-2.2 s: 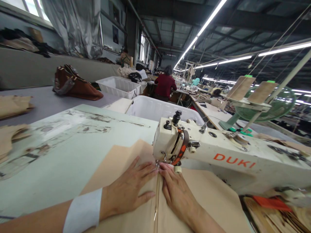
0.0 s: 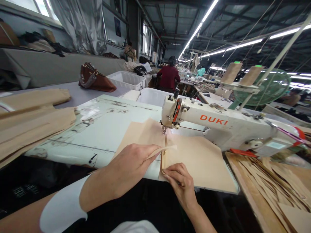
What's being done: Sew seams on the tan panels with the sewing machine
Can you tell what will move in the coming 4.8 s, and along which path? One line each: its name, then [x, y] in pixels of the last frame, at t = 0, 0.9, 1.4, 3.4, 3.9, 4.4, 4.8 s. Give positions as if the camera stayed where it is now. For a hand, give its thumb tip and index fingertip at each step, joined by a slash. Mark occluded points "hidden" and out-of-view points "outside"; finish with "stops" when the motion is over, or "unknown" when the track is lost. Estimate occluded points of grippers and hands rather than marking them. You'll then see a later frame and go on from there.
tan fabric panel with zipper: [166, 154] [166, 154] [165, 154] [162, 142] [164, 138] stops
left hand: [158, 153]/[165, 157] [150, 189]/[162, 185] [160, 192]/[164, 182] unknown
right hand: [167, 175]/[162, 171] [174, 178]/[167, 188] [172, 183]/[169, 187] [170, 146]/[162, 140] [169, 135]/[168, 133] [168, 132]/[168, 130] [168, 132]/[168, 128]

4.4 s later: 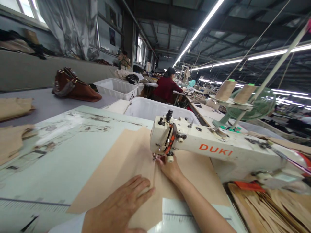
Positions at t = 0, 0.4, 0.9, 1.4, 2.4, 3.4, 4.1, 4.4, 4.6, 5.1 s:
tan fabric panel with zipper: [153, 172] [154, 172] [153, 172] [153, 172] [153, 173] [153, 174] [153, 167] [154, 162] [154, 159] [153, 158]
left hand: outside/[154, 193] outside/[154, 192] outside/[154, 193] outside/[154, 194] outside/[154, 195] outside/[153, 195] [138, 212]/[153, 182] [144, 206]/[155, 174] [145, 201]/[159, 166] [147, 195]/[158, 169]
right hand: [160, 158]/[159, 154] [160, 158]/[159, 153] [159, 160]/[158, 157] [159, 159]/[158, 153] [159, 159]/[158, 157] [163, 163]/[160, 159] [162, 174]/[154, 164] [164, 170]/[154, 165] stops

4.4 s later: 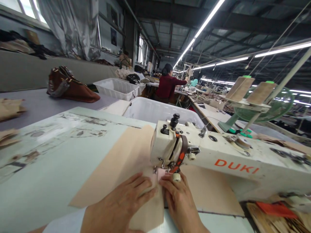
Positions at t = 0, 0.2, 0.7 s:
left hand: outside/[157, 193] [144, 232]/[161, 183] [147, 223]/[161, 187]

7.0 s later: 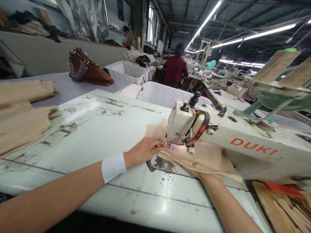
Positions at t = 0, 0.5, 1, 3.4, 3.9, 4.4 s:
left hand: [163, 147]/[166, 148] [162, 147]/[165, 150] [153, 173]/[163, 157] [164, 177]/[171, 152] [164, 177]/[170, 152] [163, 176]/[173, 156]

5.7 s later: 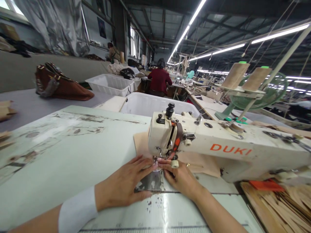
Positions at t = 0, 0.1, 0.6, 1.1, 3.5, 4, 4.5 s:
tan fabric panel with zipper: [176, 162] [175, 161] [173, 218] [180, 218] [182, 193] [180, 200] [186, 223]
left hand: [150, 196]/[159, 167] [150, 195]/[159, 167] [144, 209]/[153, 185] [152, 204]/[155, 195] [152, 208]/[159, 173] [153, 208]/[158, 174] outside/[149, 227]
right hand: [165, 170]/[156, 167] [167, 169]/[160, 165] [177, 210]/[175, 209] [165, 188]/[158, 172] unknown

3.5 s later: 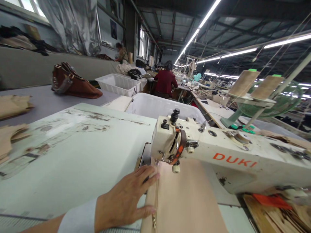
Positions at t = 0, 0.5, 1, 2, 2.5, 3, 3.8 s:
tan fabric panel with zipper: [181, 201] [179, 207] [184, 232] outside outside outside [185, 228]
left hand: [150, 212]/[159, 177] [151, 212]/[159, 178] outside/[146, 231] outside outside outside outside

